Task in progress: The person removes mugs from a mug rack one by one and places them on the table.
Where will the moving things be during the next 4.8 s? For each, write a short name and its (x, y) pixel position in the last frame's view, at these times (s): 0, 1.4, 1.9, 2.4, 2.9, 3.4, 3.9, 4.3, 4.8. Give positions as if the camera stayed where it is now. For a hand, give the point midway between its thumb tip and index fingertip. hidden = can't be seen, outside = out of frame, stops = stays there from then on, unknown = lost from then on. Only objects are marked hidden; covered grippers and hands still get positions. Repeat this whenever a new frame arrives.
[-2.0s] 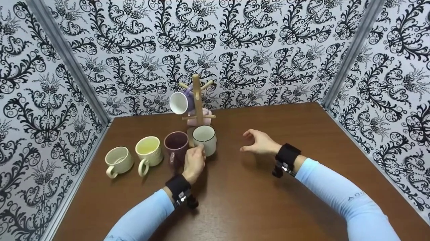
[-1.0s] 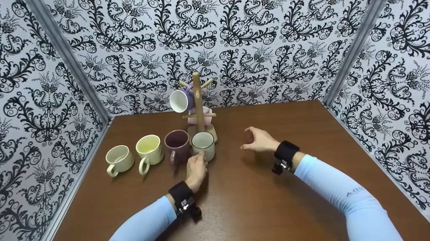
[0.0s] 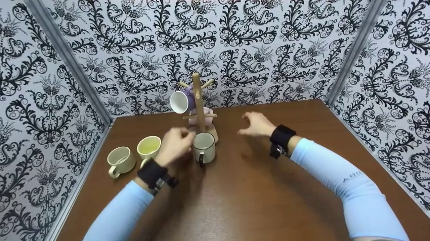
wooden mug rack: (200, 106) (197, 106) (203, 105) (207, 103) (208, 114) (210, 111) (215, 102) (219, 100) (219, 99)
purple mug with white inside: (183, 100) hidden (207, 92) (202, 88) (218, 95) (221, 92) (227, 94) (231, 95) (233, 94)
pink mug: (202, 116) (205, 115) (215, 116) (219, 117) (219, 114) (221, 116) (226, 121) stops
left hand: (196, 136) (194, 95) (189, 91) (191, 84) (215, 83) (216, 84) (215, 91) (218, 89) (213, 92)
right hand: (241, 127) (213, 88) (219, 93) (215, 91) (226, 77) (225, 79) (230, 78) (235, 81) (239, 83)

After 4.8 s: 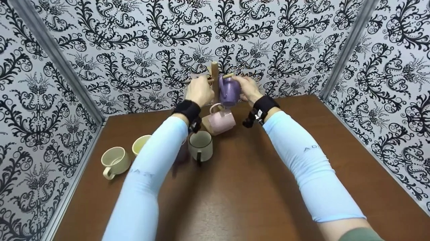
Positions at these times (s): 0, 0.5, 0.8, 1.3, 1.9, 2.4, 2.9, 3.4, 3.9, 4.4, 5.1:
purple mug with white inside: (230, 91) (229, 92) (229, 92) (232, 92) (234, 89) (237, 86) (239, 85) (241, 86) (244, 86) (246, 88) (244, 95)
left hand: (209, 89) (216, 124) (224, 150) (236, 177) (234, 185) (235, 185) (235, 186) (235, 185) (236, 183) (235, 177) (237, 172)
right hand: (236, 79) (234, 86) (233, 86) (233, 82) (235, 79) (238, 75) (240, 75) (243, 74) (246, 76) (250, 78) (246, 85)

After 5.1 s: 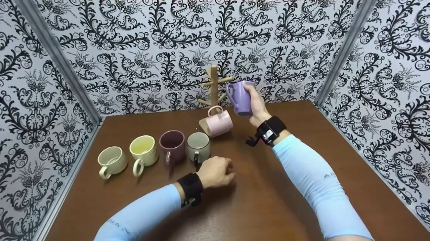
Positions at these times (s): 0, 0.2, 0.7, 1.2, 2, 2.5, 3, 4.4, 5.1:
purple mug with white inside: (242, 98) (243, 100) (245, 108) (246, 119) (244, 130) (238, 137) (236, 139) (224, 142) (224, 144)
left hand: (233, 174) (232, 175) (230, 172) (234, 165) (237, 148) (233, 145) (231, 150) (226, 157) (227, 158)
right hand: (244, 88) (244, 91) (245, 102) (245, 112) (241, 125) (238, 134) (234, 138) (248, 139) (250, 134)

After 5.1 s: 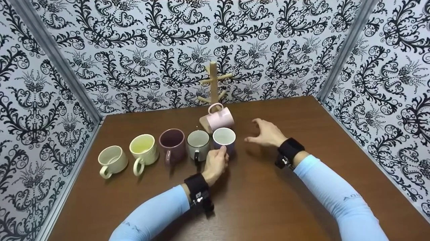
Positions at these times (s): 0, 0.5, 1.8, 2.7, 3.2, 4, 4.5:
pink mug: (220, 119) (220, 119) (220, 119) (220, 119) (224, 117) (230, 108) (234, 104)
left hand: (228, 156) (231, 156) (231, 185) (236, 198) (235, 197) (239, 193) (236, 186)
right hand: (251, 132) (249, 129) (242, 121) (226, 118) (226, 118) (227, 102) (229, 97)

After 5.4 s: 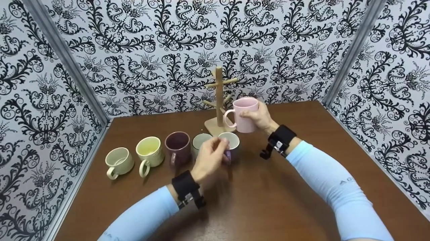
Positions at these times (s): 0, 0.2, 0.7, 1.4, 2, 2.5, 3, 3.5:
pink mug: (246, 114) (246, 119) (245, 127) (250, 133) (260, 132) (260, 137) (256, 142) (253, 144)
left hand: (229, 146) (226, 136) (234, 132) (242, 142) (260, 148) (263, 154) (259, 156) (259, 160)
right hand: (242, 109) (242, 113) (239, 123) (246, 131) (272, 142) (273, 143) stops

